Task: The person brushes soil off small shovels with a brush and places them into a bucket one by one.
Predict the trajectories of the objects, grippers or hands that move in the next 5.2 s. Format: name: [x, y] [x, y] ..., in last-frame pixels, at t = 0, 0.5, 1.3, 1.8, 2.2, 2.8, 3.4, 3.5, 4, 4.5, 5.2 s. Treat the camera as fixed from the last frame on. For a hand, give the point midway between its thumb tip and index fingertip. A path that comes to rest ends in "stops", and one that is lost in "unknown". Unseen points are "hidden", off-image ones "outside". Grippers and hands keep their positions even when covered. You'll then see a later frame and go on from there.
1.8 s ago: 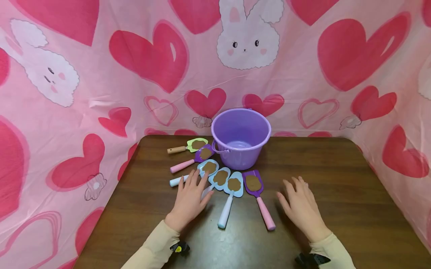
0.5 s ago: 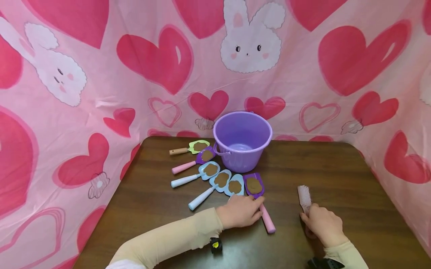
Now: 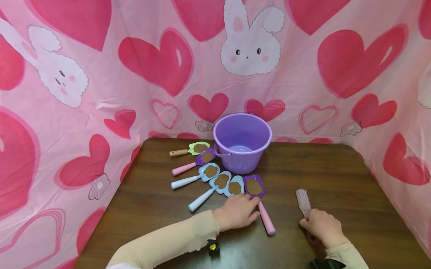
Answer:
purple shovel with pink handle: [260, 203] [260, 203] [256, 203] [252, 199] [248, 196] [248, 190] [249, 188] stops
pink scrubbing brush: [306, 209] [308, 202] [306, 198] [302, 200] [294, 198] [276, 195] [273, 192] [272, 192] [270, 191] [272, 190] [267, 188]
left hand: [259, 211] [260, 208] [268, 225] [250, 210] [244, 203] [242, 197] [244, 194] [244, 194] [245, 194] [247, 193] [244, 190]
right hand: [310, 229] [312, 213] [314, 210] [309, 212] [301, 208] [281, 201] [275, 198] [275, 198] [274, 199] [275, 197] [271, 196]

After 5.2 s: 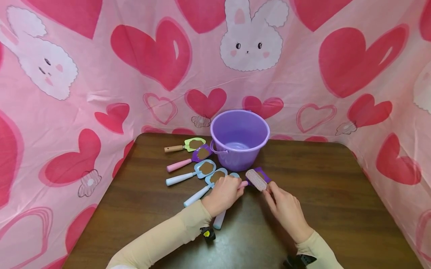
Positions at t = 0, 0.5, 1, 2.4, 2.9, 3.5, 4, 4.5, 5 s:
pink scrubbing brush: [264, 187] [268, 186] [272, 186] [268, 184] [266, 186] [277, 183] [271, 187] [283, 183] [280, 190]
brown clump of soil: hidden hidden [259, 181] hidden hidden hidden [309, 180] stops
right hand: [268, 195] [272, 193] [275, 193] [271, 191] [271, 193] [279, 189] [275, 193] [287, 188] [282, 198]

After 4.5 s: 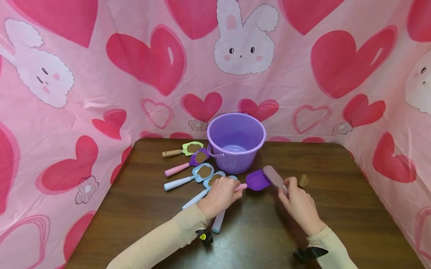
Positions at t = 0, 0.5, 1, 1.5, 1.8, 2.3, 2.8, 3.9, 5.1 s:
pink scrubbing brush: [280, 185] [277, 191] [267, 194] [270, 191] [276, 189] [270, 192] [276, 189] [277, 188] [280, 188]
right hand: [284, 189] [279, 199] [270, 202] [272, 199] [277, 197] [271, 201] [278, 197] [279, 194] [281, 195]

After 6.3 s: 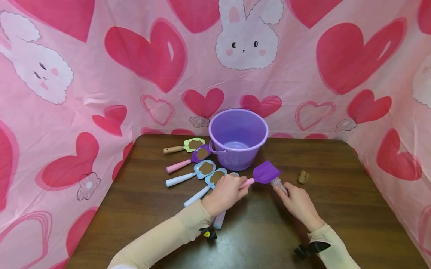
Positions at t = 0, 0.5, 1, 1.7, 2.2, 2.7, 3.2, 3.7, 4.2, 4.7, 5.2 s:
pink scrubbing brush: [279, 186] [276, 186] [279, 185] [275, 185] [285, 180] [276, 187] [287, 181] [282, 185] [279, 186] [278, 188] [280, 185]

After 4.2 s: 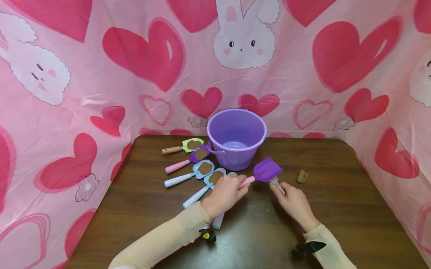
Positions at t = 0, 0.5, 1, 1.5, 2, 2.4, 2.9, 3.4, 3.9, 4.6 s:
purple shovel with pink handle: [253, 179] [251, 182] [252, 179] [254, 181] [253, 180] [255, 180] [254, 180] [256, 185] [250, 169] [228, 138]
pink scrubbing brush: [277, 185] [277, 187] [279, 184] [277, 187] [282, 183] [276, 187] [288, 179] [288, 182] [285, 185] [284, 185]
left hand: [246, 188] [244, 191] [246, 188] [248, 189] [246, 189] [248, 188] [246, 189] [249, 192] [243, 178] [223, 141]
right hand: [279, 192] [278, 194] [279, 192] [278, 193] [283, 191] [277, 194] [289, 188] [291, 192] [288, 194] [288, 196]

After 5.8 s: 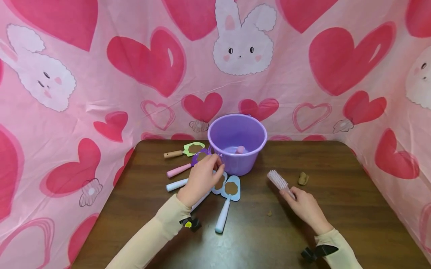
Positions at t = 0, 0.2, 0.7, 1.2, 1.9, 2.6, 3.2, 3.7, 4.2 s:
light blue shovel: [228, 202] [228, 202] [228, 202] [225, 201] [237, 186] [247, 183] stops
pink scrubbing brush: [284, 187] [283, 187] [283, 188] [283, 190] [277, 187] [269, 186] [269, 185] stops
left hand: [222, 168] [226, 186] [226, 213] [219, 209] [234, 190] [244, 189] stops
right hand: [289, 197] [288, 197] [287, 199] [284, 201] [282, 193] [273, 193] [274, 196] [277, 194] [279, 194]

